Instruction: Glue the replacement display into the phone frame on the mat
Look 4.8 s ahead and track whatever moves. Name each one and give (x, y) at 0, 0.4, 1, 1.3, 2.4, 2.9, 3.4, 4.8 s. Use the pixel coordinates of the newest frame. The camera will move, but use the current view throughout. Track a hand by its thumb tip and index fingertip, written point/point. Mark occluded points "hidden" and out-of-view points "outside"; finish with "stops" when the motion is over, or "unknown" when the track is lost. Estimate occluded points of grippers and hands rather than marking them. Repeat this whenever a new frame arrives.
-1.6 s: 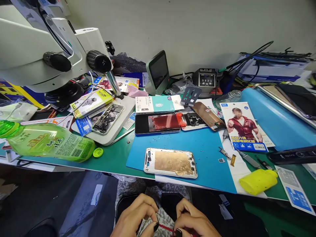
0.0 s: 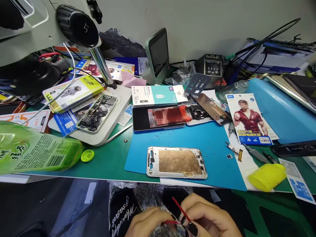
roll of thin red tape with blue core: hidden (175, 223) (202, 201) (203, 210) (195, 211) (204, 197) hidden (219, 185)

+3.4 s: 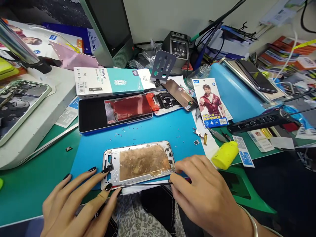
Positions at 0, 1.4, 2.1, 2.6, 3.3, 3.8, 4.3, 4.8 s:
roll of thin red tape with blue core: hidden (186, 175) (182, 177) (187, 179) (184, 179) (180, 180) (180, 179) (182, 181)
left hand: (109, 187)/(108, 194) (105, 193)/(112, 191) (106, 194)/(113, 191) (153, 189)/(158, 182) (141, 193)/(148, 178) (126, 199)/(133, 187) (126, 198)/(133, 190) (141, 198)/(145, 186)
right hand: (176, 176)/(174, 184) (175, 169)/(182, 178) (175, 168)/(181, 176) (178, 174)/(182, 182) (177, 171)/(180, 179) stops

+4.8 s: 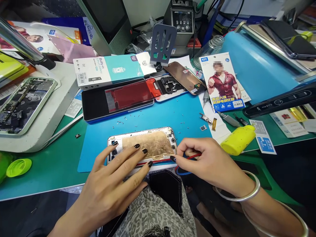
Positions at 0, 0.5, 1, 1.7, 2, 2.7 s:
left hand: (145, 179)/(148, 169) (141, 179)/(147, 167) (148, 179)/(153, 165) (152, 186)/(158, 164) (154, 182)/(163, 161) (161, 182)/(172, 159)
right hand: (180, 156)/(183, 163) (178, 154)/(182, 161) (178, 153)/(182, 160) (179, 154)/(182, 161) (177, 157)/(182, 157) (186, 152)/(188, 159)

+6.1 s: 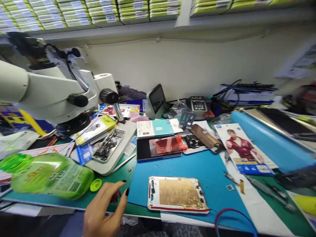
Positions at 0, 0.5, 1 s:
small yellow bottle: (306, 203) outside outside

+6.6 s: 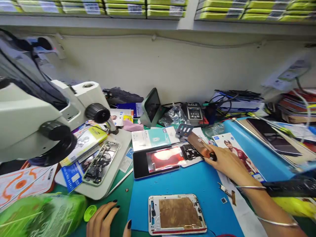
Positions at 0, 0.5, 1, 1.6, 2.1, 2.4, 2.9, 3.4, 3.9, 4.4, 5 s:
replacement display with red film: (167, 158) (167, 158) (167, 158) (167, 158) (165, 158) (164, 154) (178, 172) (177, 179) outside (169, 236) (170, 230)
copper-backed old phone screen: (200, 146) (197, 141) (198, 143) (200, 146) stops
right hand: (207, 155)/(206, 150) (199, 148)/(204, 145) (200, 147)/(203, 144) (203, 166)/(199, 157) (186, 158)/(181, 161) (199, 148)/(194, 138) (220, 187)/(217, 187) (215, 195)/(211, 190) outside/(196, 236) outside outside/(206, 236)

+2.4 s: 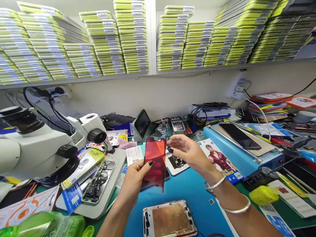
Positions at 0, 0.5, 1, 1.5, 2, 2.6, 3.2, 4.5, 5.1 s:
replacement display with red film: (155, 165) (164, 177) (165, 184) outside outside outside (167, 234) (164, 229) (163, 231)
left hand: (153, 161)/(159, 164) (158, 177)/(166, 172) (162, 189)/(167, 183) outside/(154, 225) (145, 234)/(141, 222) (137, 223)/(141, 216) (139, 224)/(140, 214) (141, 216)/(143, 208) (143, 216)/(144, 209)
right hand: (169, 150)/(168, 144) (175, 171)/(176, 172) (177, 179)/(176, 178) outside/(184, 235) outside outside/(194, 235) outside/(192, 225) stops

